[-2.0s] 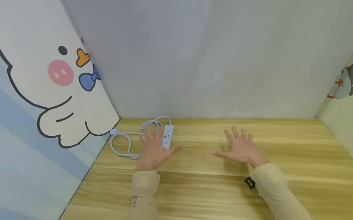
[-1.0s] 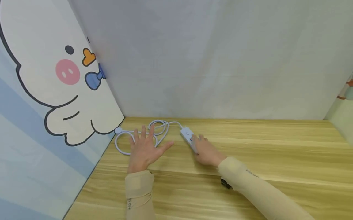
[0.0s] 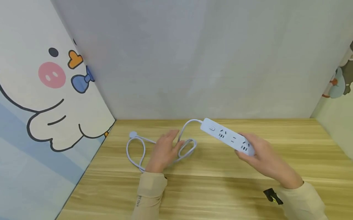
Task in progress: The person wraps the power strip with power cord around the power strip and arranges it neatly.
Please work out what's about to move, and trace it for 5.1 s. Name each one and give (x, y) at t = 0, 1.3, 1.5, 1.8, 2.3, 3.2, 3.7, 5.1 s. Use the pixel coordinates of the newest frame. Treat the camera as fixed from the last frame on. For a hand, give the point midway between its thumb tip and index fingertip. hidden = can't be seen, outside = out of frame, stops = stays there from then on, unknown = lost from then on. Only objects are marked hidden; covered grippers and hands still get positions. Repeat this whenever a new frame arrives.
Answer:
white power strip with cord: (227, 137) (254, 112) (254, 112) (247, 116) (231, 164) (246, 128) (274, 106) (240, 140)
left hand: (179, 135) (198, 142) (208, 150) (213, 167) unknown
right hand: (230, 142) (253, 125) (251, 124) (245, 130) (239, 162) (247, 136) (265, 122) (241, 145)

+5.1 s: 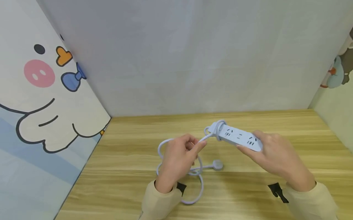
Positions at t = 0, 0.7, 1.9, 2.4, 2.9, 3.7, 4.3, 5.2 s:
white power strip with cord: (237, 136) (250, 116) (300, 99) (303, 105) (238, 190) (229, 150) (255, 114) (268, 104)
left hand: (200, 142) (201, 149) (191, 157) (182, 149) (181, 140) (221, 151) (206, 144) (205, 152)
right hand: (238, 141) (252, 129) (292, 114) (300, 120) (246, 184) (231, 155) (255, 126) (262, 115)

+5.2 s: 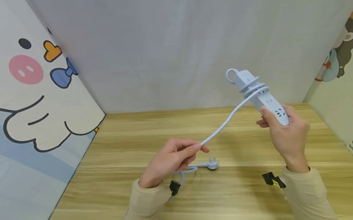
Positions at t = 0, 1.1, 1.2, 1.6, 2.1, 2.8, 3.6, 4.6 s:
white power strip with cord: (263, 98) (257, 124) (247, 142) (239, 176) (226, 177) (220, 154) (226, 124) (269, 94)
left hand: (201, 147) (191, 147) (190, 142) (189, 138) (185, 134) (204, 139) (210, 145) (193, 147)
right hand: (257, 109) (260, 128) (253, 138) (246, 164) (234, 174) (226, 158) (229, 132) (265, 106)

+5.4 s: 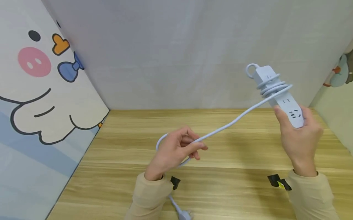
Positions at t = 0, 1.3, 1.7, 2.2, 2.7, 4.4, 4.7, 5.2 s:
white power strip with cord: (279, 96) (242, 129) (224, 169) (217, 175) (224, 143) (327, 93) (324, 88) (270, 151)
left hand: (198, 141) (190, 142) (188, 132) (193, 131) (199, 139) (183, 156) (186, 161) (177, 139)
right hand: (273, 107) (249, 136) (233, 165) (224, 177) (228, 147) (315, 106) (312, 104) unknown

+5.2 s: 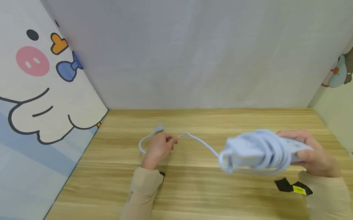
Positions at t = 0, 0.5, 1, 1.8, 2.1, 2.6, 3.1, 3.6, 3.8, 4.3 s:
white power strip with cord: (269, 151) (225, 198) (225, 166) (259, 104) (269, 99) (270, 108) (242, 186) (228, 179) (232, 163) (230, 146)
left hand: (176, 139) (170, 121) (182, 126) (220, 168) (206, 163) (189, 150) (185, 144) (184, 134) (188, 141) (212, 150)

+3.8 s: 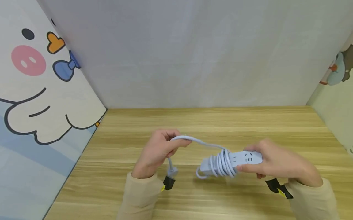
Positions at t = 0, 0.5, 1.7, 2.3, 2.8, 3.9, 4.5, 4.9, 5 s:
white power strip with cord: (230, 162) (228, 144) (269, 98) (256, 109) (240, 151) (223, 137) (227, 123) (221, 128) (220, 130)
left hand: (186, 140) (210, 149) (195, 149) (192, 152) (185, 142) (205, 141) (211, 156) (206, 148) (205, 145)
right hand: (235, 163) (227, 147) (271, 107) (263, 116) (245, 148) (224, 140) (228, 129) (224, 131) (223, 133)

